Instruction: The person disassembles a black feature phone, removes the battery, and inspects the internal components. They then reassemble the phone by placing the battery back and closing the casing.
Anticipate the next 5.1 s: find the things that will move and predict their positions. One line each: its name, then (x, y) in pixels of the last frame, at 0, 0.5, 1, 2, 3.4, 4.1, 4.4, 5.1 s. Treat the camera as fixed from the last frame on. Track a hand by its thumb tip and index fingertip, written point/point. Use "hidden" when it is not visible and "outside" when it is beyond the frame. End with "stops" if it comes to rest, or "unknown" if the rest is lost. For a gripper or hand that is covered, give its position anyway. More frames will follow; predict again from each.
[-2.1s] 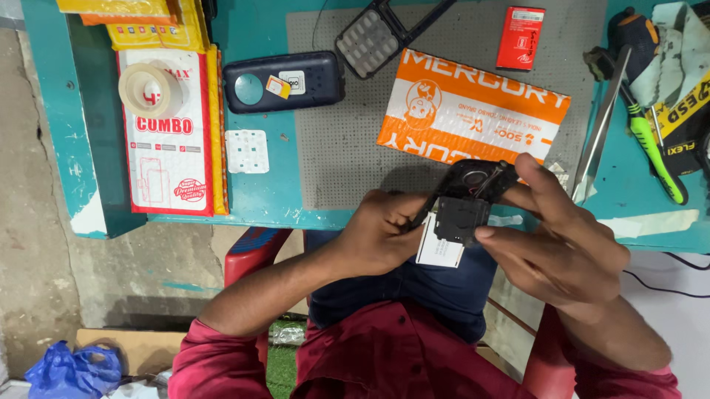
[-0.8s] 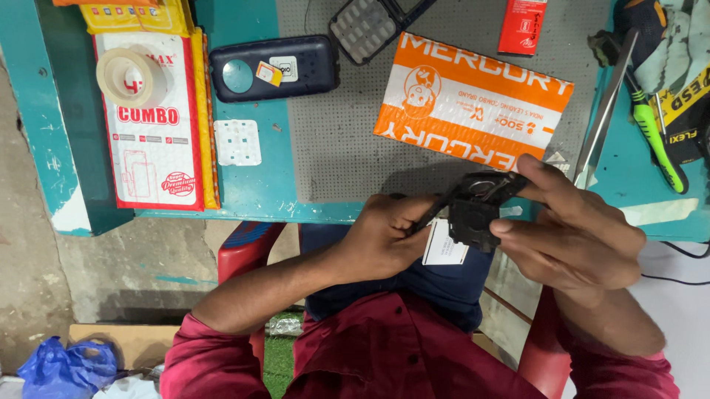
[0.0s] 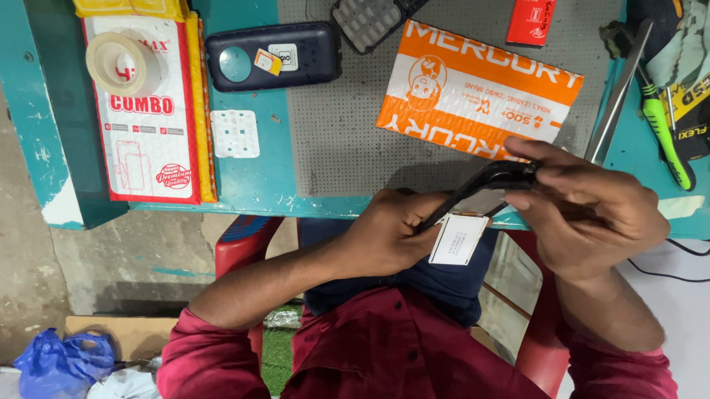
left hand: (453, 227)/(467, 212) (450, 223)/(461, 208) (455, 231)/(462, 210) (448, 231)/(467, 208) (449, 218)/(461, 199) (446, 221)/(456, 206) (443, 221)/(452, 208) (460, 221)/(480, 203)
right hand: (514, 179)/(551, 168) (514, 183)/(552, 181) (514, 172)/(540, 164) (516, 192)/(544, 169) (512, 186)/(546, 165) (511, 176)/(541, 149) (509, 178)/(532, 153) (511, 171)/(534, 142)

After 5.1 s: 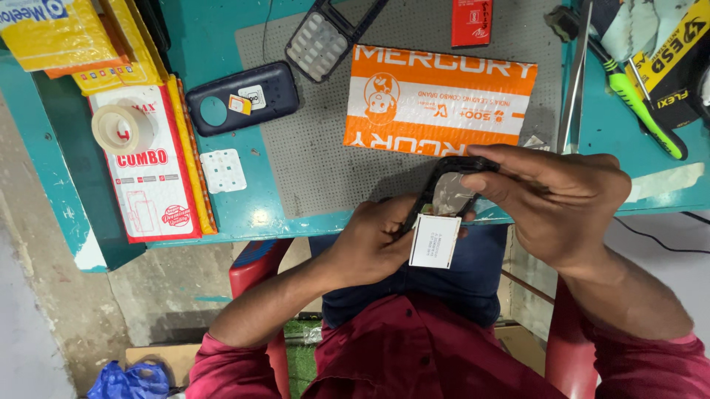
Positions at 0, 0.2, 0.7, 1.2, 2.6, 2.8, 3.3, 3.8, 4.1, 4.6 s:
opened black feature phone with screen and circuit board: (445, 209) (440, 217) (436, 230) (443, 202) (440, 198) (438, 199) (449, 195) (442, 205) (438, 206) (429, 193)
left hand: (438, 228)/(456, 209) (426, 231)/(430, 216) (423, 232)/(436, 211) (429, 223)/(425, 172) (425, 227)/(419, 163) (427, 226)/(417, 155) (442, 235)/(435, 164) (417, 189)/(430, 198) (422, 194)/(436, 191) (408, 181)/(424, 182)
right hand: (472, 175)/(486, 145) (470, 194)/(477, 165) (467, 218)/(482, 191) (471, 162)/(479, 138) (449, 166)/(454, 140) (446, 169)/(450, 139) (452, 170)/(459, 136) (446, 189)/(451, 145) (440, 194)/(438, 144) (439, 188)/(454, 141)

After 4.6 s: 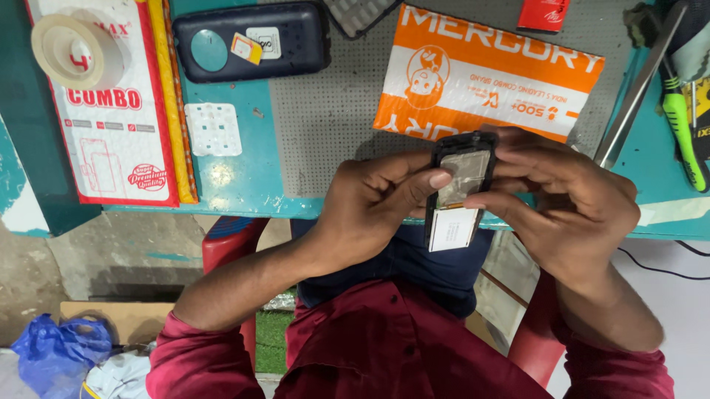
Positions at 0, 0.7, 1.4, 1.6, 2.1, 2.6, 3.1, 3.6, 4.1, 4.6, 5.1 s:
left hand: (439, 178)/(450, 179) (435, 171)/(459, 165) (436, 176)/(460, 162) (433, 174)/(458, 161) (424, 165)/(450, 153) (434, 183)/(453, 142) (450, 198)/(463, 164) (454, 207)/(466, 160) (456, 213)/(465, 165) (449, 208)/(464, 166) (448, 211)/(461, 168)
right hand: (472, 190)/(504, 141) (451, 189)/(462, 181) (464, 188)/(470, 180) (454, 194)/(462, 183) (449, 205)/(449, 187) (442, 224)/(450, 191) (478, 178)/(522, 115) (496, 185)/(523, 176) (499, 181)/(526, 165) (502, 177)/(530, 160) (498, 175)/(537, 154)

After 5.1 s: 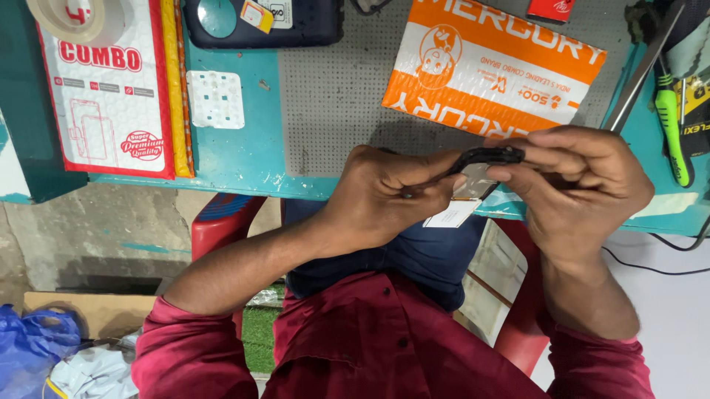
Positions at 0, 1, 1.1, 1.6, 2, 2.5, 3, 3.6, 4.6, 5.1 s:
opened black feature phone with screen and circuit board: (469, 186) (469, 182) (469, 182) (471, 186) (473, 189) (475, 167) (468, 159) (475, 174) (509, 41) (527, 60)
left hand: (454, 192)/(469, 147) (451, 173)/(464, 141) (449, 174)/(462, 142) (446, 182)/(461, 148) (452, 187)/(466, 148) (447, 155)/(463, 129) (441, 145)/(459, 112) (445, 160)/(468, 127) (482, 49)/outside (499, 147)/(503, 9)
right hand: (506, 155)/(545, 134) (504, 163)/(517, 130) (502, 168)/(513, 135) (501, 168)/(510, 142) (508, 166)/(519, 136) (488, 167)/(507, 119) (470, 237)/(492, 163) (494, 162)/(519, 122) (508, 135)/(536, 48) (523, 155)/(559, 76)

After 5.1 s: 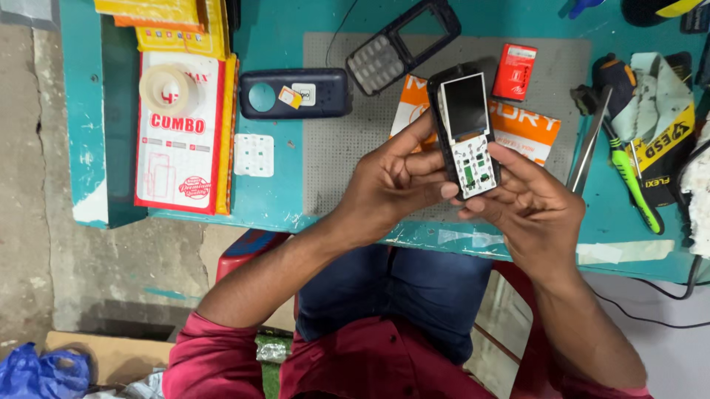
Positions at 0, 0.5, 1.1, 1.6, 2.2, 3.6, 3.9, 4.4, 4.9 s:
opened black feature phone with screen and circuit board: (467, 133) (467, 120) (475, 119) (473, 115) (472, 115) (480, 117) (489, 115) (495, 121) (500, 121)
left hand: (452, 189)/(447, 103) (447, 178)/(444, 90) (452, 174)/(448, 92) (451, 171)/(444, 87) (445, 176)/(441, 95) (449, 172)/(449, 94) (453, 167)/(460, 89) (470, 174)/(480, 87) (464, 183)/(488, 89)
right hand: (476, 198)/(493, 144) (474, 182)/(494, 135) (478, 173)/(496, 137) (483, 175)/(497, 137) (483, 176)/(498, 139) (478, 173)/(498, 139) (487, 180)/(511, 133) (492, 182)/(516, 130) (492, 181)/(516, 145)

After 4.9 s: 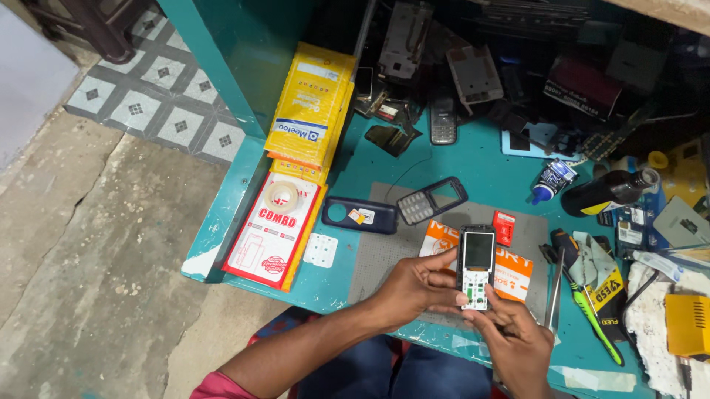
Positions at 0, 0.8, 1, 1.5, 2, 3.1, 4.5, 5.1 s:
opened black feature phone with screen and circuit board: (476, 268) (483, 271) (488, 268) (489, 274) (486, 274) (483, 273) (476, 268) (473, 258)
left hand: (461, 299)/(468, 247) (463, 300)/(469, 251) (467, 297)/(473, 250) (470, 306)/(480, 264) (474, 310)/(488, 269) (463, 301)/(485, 270) (461, 285)/(475, 270) (458, 278)/(471, 266)
right hand: (473, 315)/(486, 290) (470, 312)/(490, 293) (473, 312)/(496, 291) (498, 315)/(494, 308) (487, 314)/(485, 302) (476, 321)/(470, 304) (460, 309)/(470, 298) (469, 297)/(483, 284)

